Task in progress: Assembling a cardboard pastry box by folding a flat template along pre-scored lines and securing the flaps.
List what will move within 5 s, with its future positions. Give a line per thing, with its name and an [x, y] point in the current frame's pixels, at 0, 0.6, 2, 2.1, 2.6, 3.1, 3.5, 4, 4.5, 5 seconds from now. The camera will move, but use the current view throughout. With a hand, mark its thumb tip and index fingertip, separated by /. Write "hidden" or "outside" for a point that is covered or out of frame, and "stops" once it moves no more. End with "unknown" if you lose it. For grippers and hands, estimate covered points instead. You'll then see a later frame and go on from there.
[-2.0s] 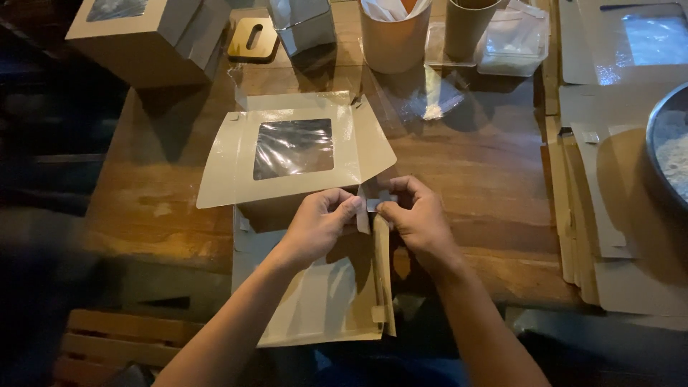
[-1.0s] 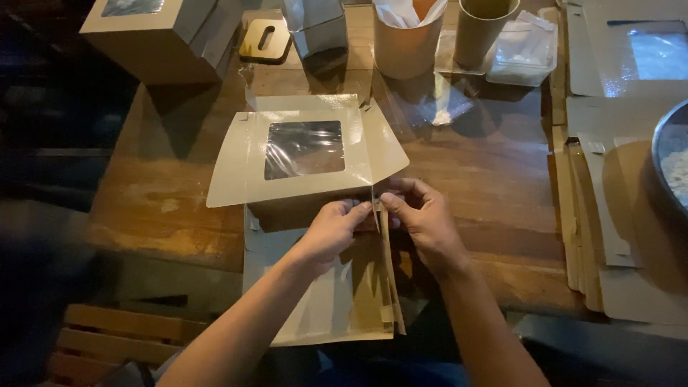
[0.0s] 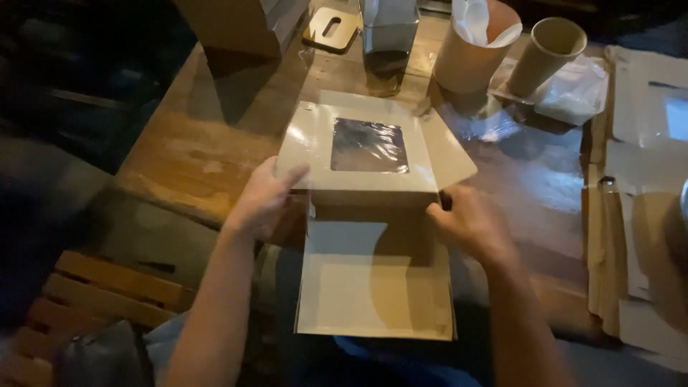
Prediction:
brown cardboard pastry box with window: [374, 210] [404, 183] [413, 223] [412, 223] [408, 168] [410, 265] [404, 273] [423, 238] [417, 235] [419, 230]
left hand: [317, 161]/[305, 161] [340, 139]/[339, 130] [383, 144]/[362, 132] [379, 148]/[357, 135] [364, 138]/[332, 99] [383, 202]/[361, 157] [372, 181]/[350, 136] [358, 149]/[353, 120] [358, 142]/[359, 110] [369, 131]/[377, 104]
right hand: [427, 209]/[445, 219] [463, 162]/[477, 120] [492, 154]/[473, 131] [489, 167]/[475, 134] [463, 171]/[464, 119] [472, 198]/[480, 168] [483, 184]/[500, 150] [485, 146]/[487, 116] [495, 132]/[495, 104] [483, 148]/[485, 120]

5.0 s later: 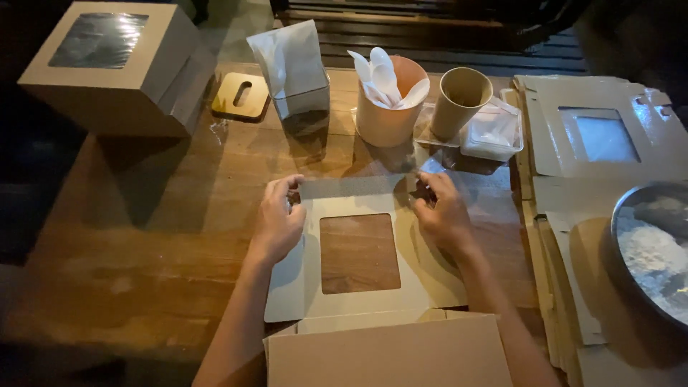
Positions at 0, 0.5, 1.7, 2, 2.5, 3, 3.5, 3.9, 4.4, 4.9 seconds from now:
left hand: [298, 210]/[302, 179] [311, 201]/[301, 198] [412, 204]/[411, 206] [416, 204]/[418, 203] [420, 204]/[422, 205] [414, 196]/[414, 203] [420, 195]/[415, 199] [414, 201]/[415, 201] [418, 197]/[417, 202] [410, 199]/[413, 204]
right hand: [419, 203]/[415, 175] [406, 207]/[411, 184] [424, 198]/[419, 180] [422, 197]/[422, 176] [422, 196]/[426, 171] [420, 196]/[424, 170] [422, 196]/[425, 170] [421, 195]/[425, 170] [419, 196]/[431, 164] [422, 193]/[427, 173]

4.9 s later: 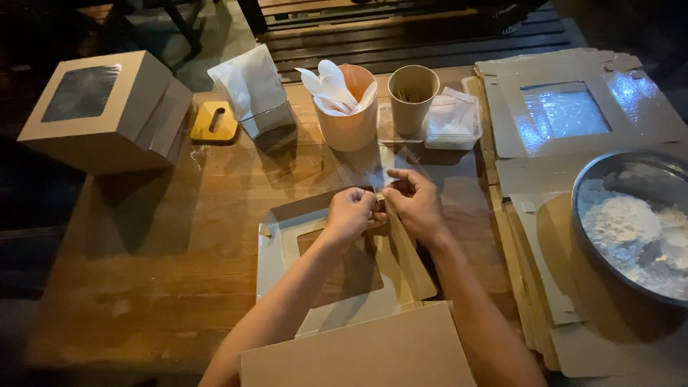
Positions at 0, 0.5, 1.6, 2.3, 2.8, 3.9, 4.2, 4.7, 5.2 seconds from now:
brown cardboard pastry box with window: [353, 307] [354, 309] [362, 311] [369, 319] [360, 324] [349, 338] stops
left hand: [373, 198]/[378, 202] [371, 197]/[376, 205] [383, 212]/[382, 212] [268, 229]/[265, 230] [276, 239]/[267, 241] [266, 238]/[270, 227] [265, 237]/[267, 227] [264, 234]/[264, 226] [262, 234]/[262, 226]
right hand: [386, 190]/[389, 170] [387, 193]/[386, 176] [382, 191]/[386, 197] [374, 203]/[385, 202] [305, 207]/[299, 192] [263, 240]/[262, 228] [266, 237]/[264, 223] [273, 233]/[271, 223] [272, 236]/[269, 220]

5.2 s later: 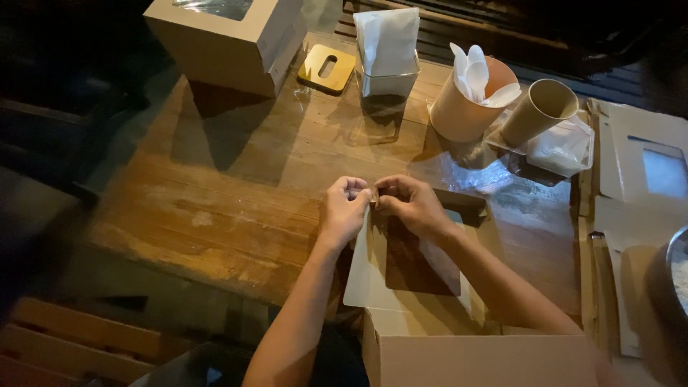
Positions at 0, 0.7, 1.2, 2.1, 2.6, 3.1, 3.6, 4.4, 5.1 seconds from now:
brown cardboard pastry box with window: [433, 317] [432, 318] [431, 318] [428, 317] [423, 312] [428, 318] [428, 317] [423, 317] [418, 319]
left hand: [365, 194]/[363, 186] [368, 194]/[366, 187] [372, 196]/[371, 190] [374, 194]/[369, 198] [367, 199]/[366, 204] [373, 208]/[362, 217] [365, 206]/[358, 213] stops
right hand: [377, 199]/[375, 183] [383, 197]/[379, 183] [378, 203]/[377, 182] [379, 195]/[380, 176] [451, 200]/[450, 173] [477, 212]/[475, 219] [474, 210]/[474, 220] [473, 212]/[474, 221] [478, 216]/[478, 224]

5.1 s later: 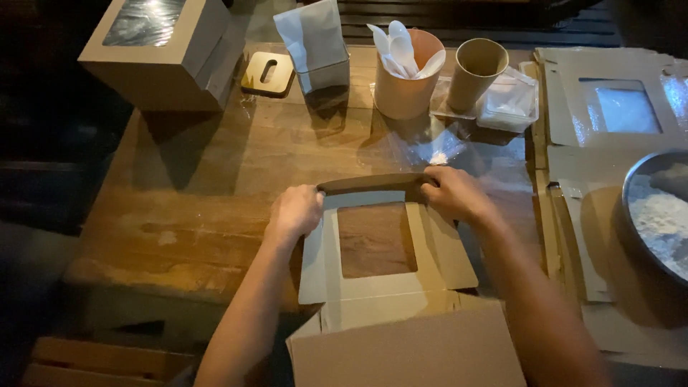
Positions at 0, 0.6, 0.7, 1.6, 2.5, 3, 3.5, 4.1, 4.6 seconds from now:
brown cardboard pastry box with window: [387, 299] [389, 242] [386, 220] [387, 201] [252, 147] [259, 154] stops
left hand: [315, 197]/[314, 211] [306, 221]/[311, 231] [302, 210]/[316, 212] [311, 184]/[321, 176] [198, 146]/[202, 147] [246, 188]/[236, 175] [417, 257]/[425, 236] [474, 203]/[477, 193] [483, 233]/[489, 223]
right hand: [427, 188]/[430, 196] [505, 106]/[501, 119] [502, 101]/[506, 112] [440, 176]/[430, 169] [400, 227]/[395, 215] [445, 268]/[434, 257] [506, 274]/[505, 246] [497, 272]/[485, 260] outside

